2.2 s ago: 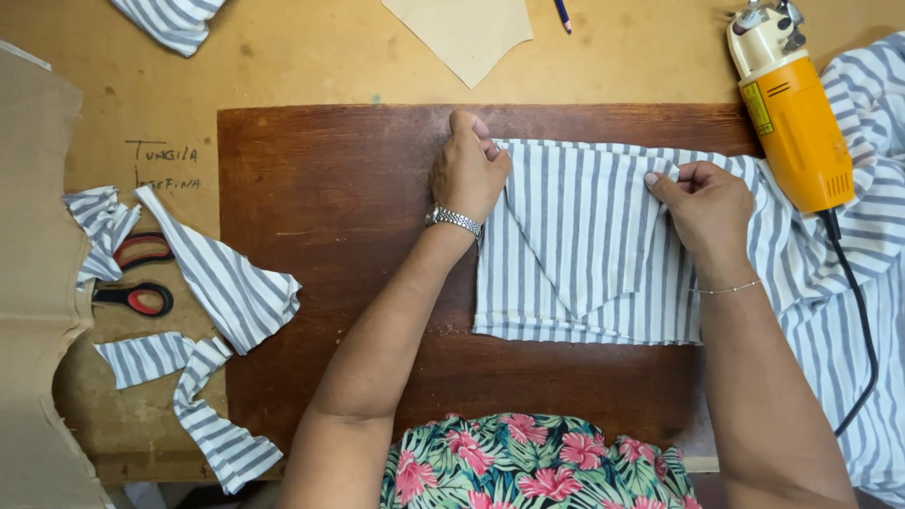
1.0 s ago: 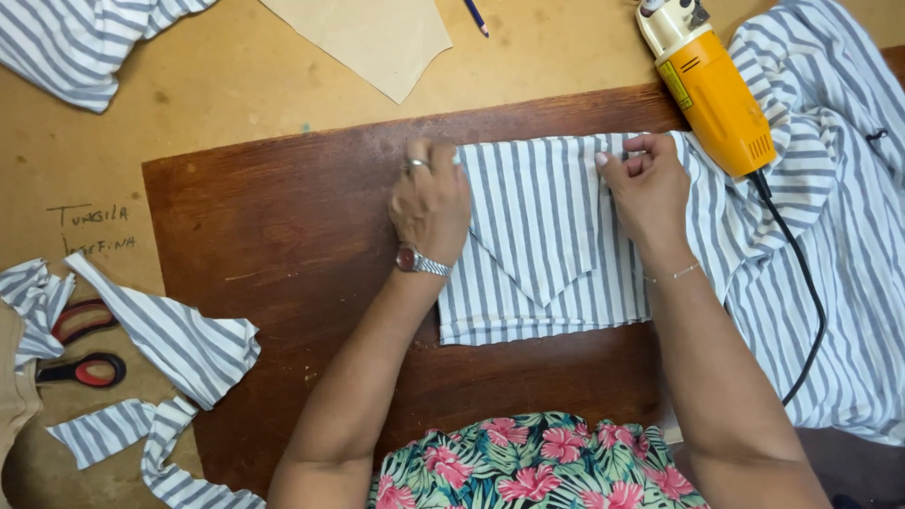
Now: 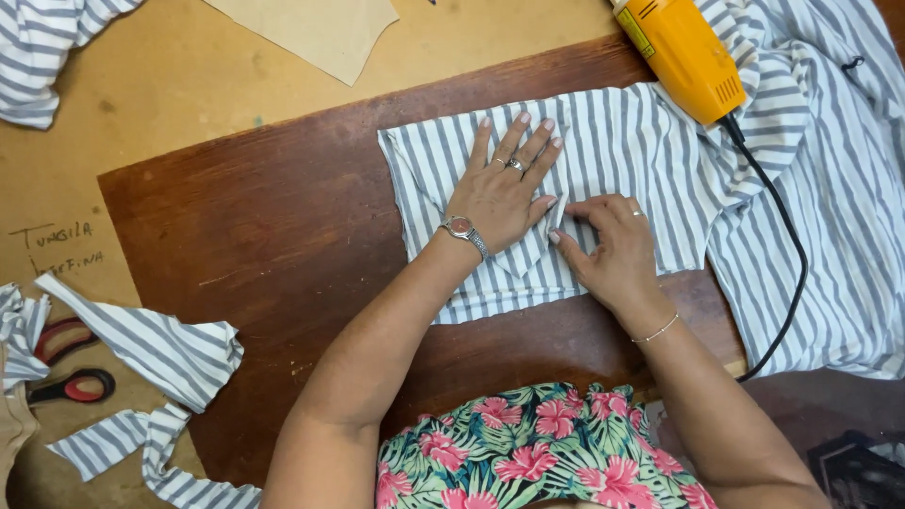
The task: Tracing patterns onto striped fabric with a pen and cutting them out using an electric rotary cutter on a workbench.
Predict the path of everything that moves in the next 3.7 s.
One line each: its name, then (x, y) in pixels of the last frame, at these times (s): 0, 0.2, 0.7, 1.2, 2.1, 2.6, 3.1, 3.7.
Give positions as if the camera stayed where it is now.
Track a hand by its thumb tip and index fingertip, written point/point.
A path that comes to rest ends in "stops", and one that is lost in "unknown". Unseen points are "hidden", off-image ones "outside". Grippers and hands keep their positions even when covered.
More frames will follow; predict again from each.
brown paper pattern: (314, 27) (314, 27) (314, 27) outside (486, 222) (479, 189) (496, 184) (496, 172)
left hand: (556, 196)/(560, 141) (559, 204)/(560, 142) (549, 221)/(537, 152) (341, 52)/(344, 48) (465, 330)/(469, 323) (493, 264)/(499, 253) (525, 242)/(500, 174) (522, 238)/(499, 172)
right hand: (559, 233)/(568, 214) (566, 233)/(573, 207) (585, 262)/(568, 224) (554, 274)/(544, 257) (565, 221)/(579, 188) (555, 176)/(565, 142) stops

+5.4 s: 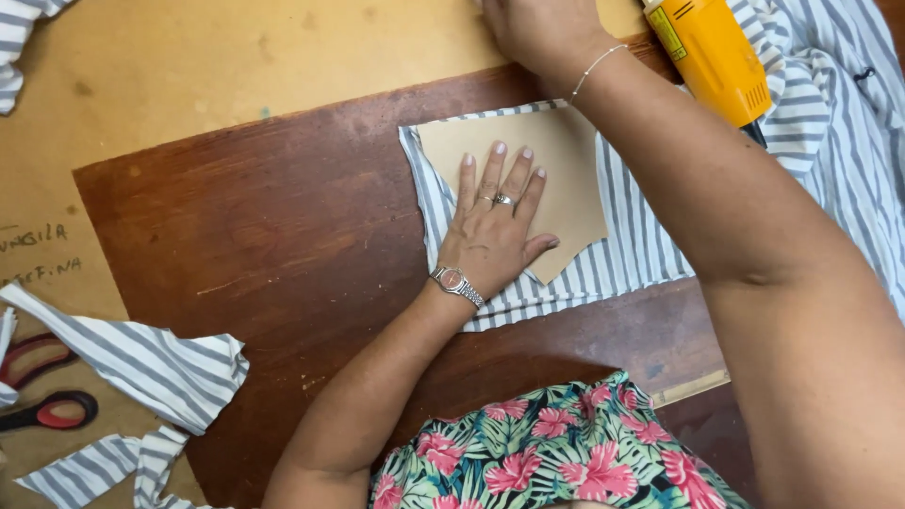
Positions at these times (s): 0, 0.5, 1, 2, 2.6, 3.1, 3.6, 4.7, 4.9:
brown paper pattern: (530, 177) (530, 177) (530, 177) (530, 177) (530, 177) (530, 177) (530, 177) (530, 177) (507, 194)
yellow electric rotary cutter: (710, 54) (683, 65) (668, 39) (747, 426) (680, 416) (674, 388) (665, 330) (696, 183) (756, 257)
left hand: (559, 241)/(543, 171) (553, 239)/(542, 179) (570, 274)/(554, 210) (560, 275)/(566, 220) (561, 277)/(568, 222) (562, 277)/(568, 224) (563, 277)/(567, 222) (559, 270)/(556, 234) (551, 255)/(552, 248)

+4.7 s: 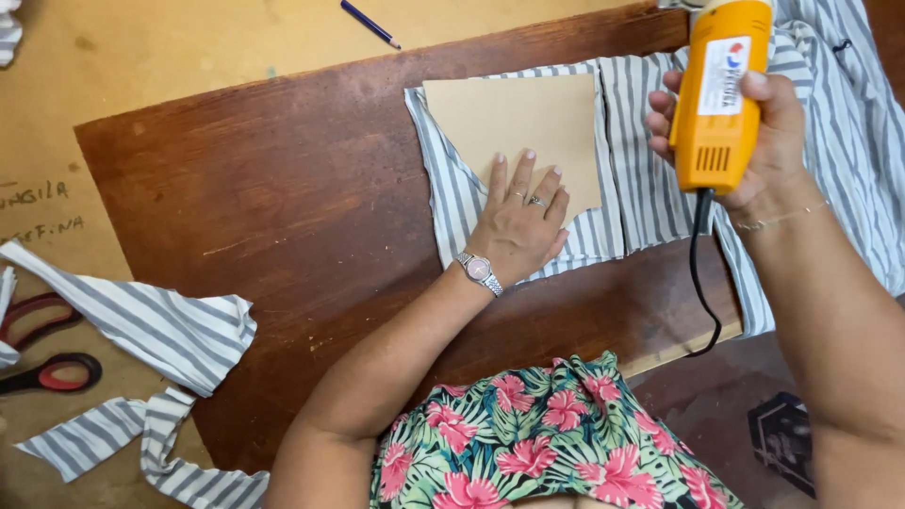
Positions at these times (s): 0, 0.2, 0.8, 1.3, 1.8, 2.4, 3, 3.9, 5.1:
brown paper pattern: (519, 134) (521, 140) (522, 144) (521, 143) (310, 145) (405, 232) stops
yellow electric rotary cutter: (723, 88) (768, 148) (727, 345) (712, 355) (731, 353) (800, 218) (785, 177) (769, 173) (772, 173)
left hand: (566, 227)/(564, 192) (560, 211)/(561, 204) (571, 215)/(550, 214) (542, 215)/(556, 197) (355, 186)/(370, 182) (598, 253)/(609, 230) (619, 249)/(620, 247) (572, 226)/(587, 222) (597, 250)/(607, 247)
right hand: (736, 90)/(667, 82) (791, 174)/(709, 141) (746, 380)/(673, 321) (725, 391)/(661, 332) (738, 386)/(694, 342) (811, 273)/(777, 238) (817, 214)/(770, 207) (807, 202)/(756, 198) (807, 203)/(761, 198)

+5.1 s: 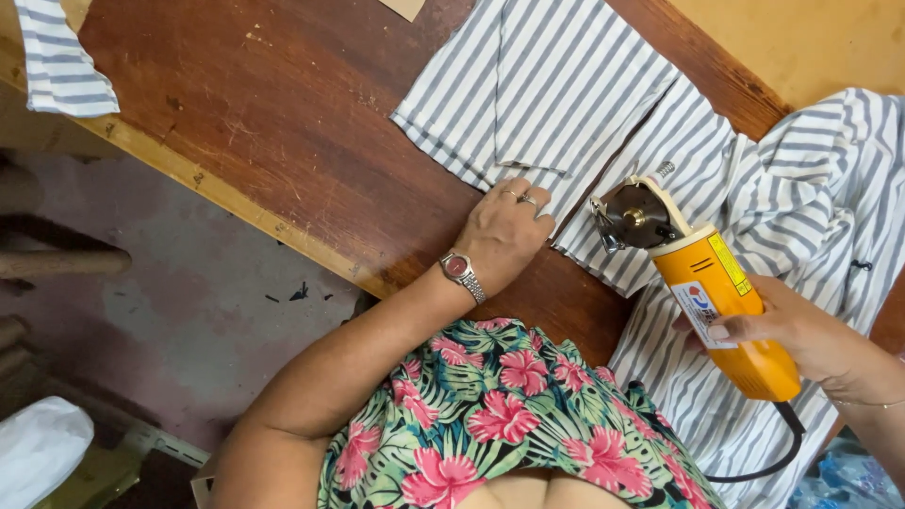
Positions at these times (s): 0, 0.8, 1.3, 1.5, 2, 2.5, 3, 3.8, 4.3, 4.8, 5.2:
yellow electric rotary cutter: (711, 294) (710, 296) (706, 296) (707, 296) (715, 291) (709, 277) (710, 255) (710, 236) (698, 220) (674, 209) (648, 197)
left hand: (529, 225)/(539, 226) (551, 192)/(543, 200) (546, 187)/(547, 202) (563, 214)/(566, 197) (555, 226)/(550, 242) (553, 197)/(561, 201) (558, 198)/(564, 204) (549, 211)/(556, 220) (548, 213)/(551, 225) (537, 218)/(541, 238) (534, 223)/(535, 243)
right hand: (712, 335)/(684, 314) (711, 337)/(683, 316) (709, 338)/(682, 319) (711, 339)/(681, 312) (716, 334)/(686, 315) (706, 320)/(700, 300) (710, 301)/(703, 281) (706, 285)/(706, 244) (701, 272)/(689, 223) (679, 260)/(666, 207) (654, 251)/(638, 196)

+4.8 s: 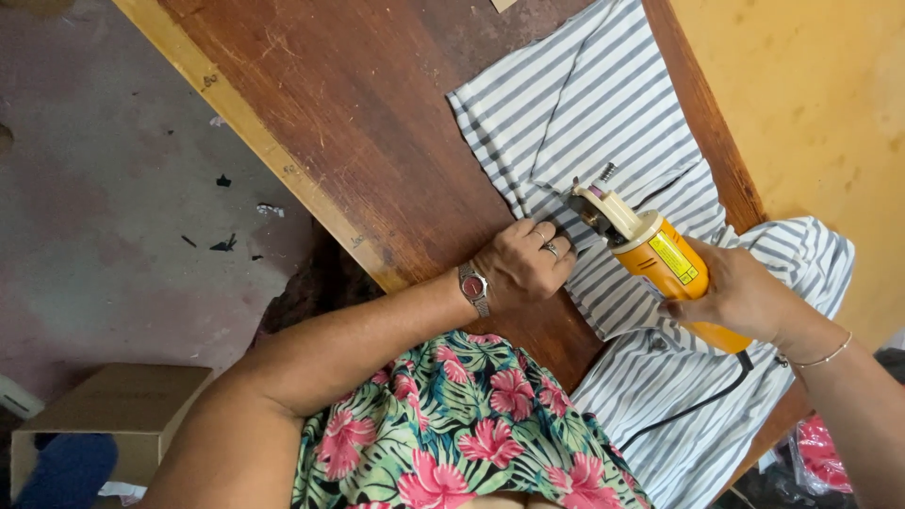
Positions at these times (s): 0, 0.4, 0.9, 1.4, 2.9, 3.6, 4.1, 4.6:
yellow electric rotary cutter: (667, 269) (650, 251) (619, 242) (565, 297) (561, 59) outside (818, 316) (805, 201)
tapered striped fabric offcut: hidden hidden hidden hidden (519, 95) (517, 91) (368, 64) (347, 58)
left hand: (564, 240)/(559, 260) (560, 244)/(551, 263) (545, 250)/(536, 264) (487, 135)/(493, 139) (471, 143)/(466, 144) (475, 121)/(480, 127) (353, 115)/(359, 114) (541, 191)/(579, 186)
right hand: (662, 314)/(658, 265) (646, 300)/(641, 248) (617, 291)/(614, 245) (531, 331)/(548, 316) (517, 78)/(533, 113) (696, 18)/(672, 2) (775, 345)/(760, 284) (734, 221)/(761, 216)

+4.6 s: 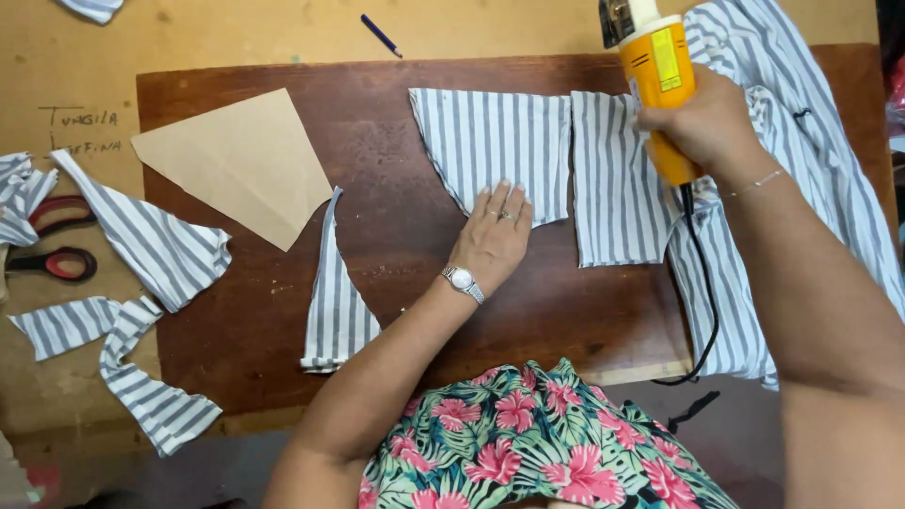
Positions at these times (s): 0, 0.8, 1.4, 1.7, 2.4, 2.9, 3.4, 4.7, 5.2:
yellow electric rotary cutter: (660, 73) (609, 89) (644, 152) stops
striped fabric panel cut to pattern shape: (498, 148) (458, 208) (429, 261) (431, 268) (422, 271) (420, 272) (420, 270) (433, 265) (434, 262)
left hand: (512, 229)/(528, 201) (458, 269)/(463, 275) (483, 308)/(476, 318) (480, 305)/(479, 309) (448, 287)/(454, 288) (433, 284)/(438, 287) (455, 299)/(456, 301) (507, 326)/(501, 301) (502, 313)/(491, 267)
right hand: (639, 122)/(652, 90) (598, 153)/(613, 101) (510, 326)/(504, 321) (507, 320)/(502, 312) (474, 327)/(455, 316) (460, 325)/(461, 304) (485, 316)/(486, 302) (516, 323)/(509, 312) (507, 302)/(511, 298)

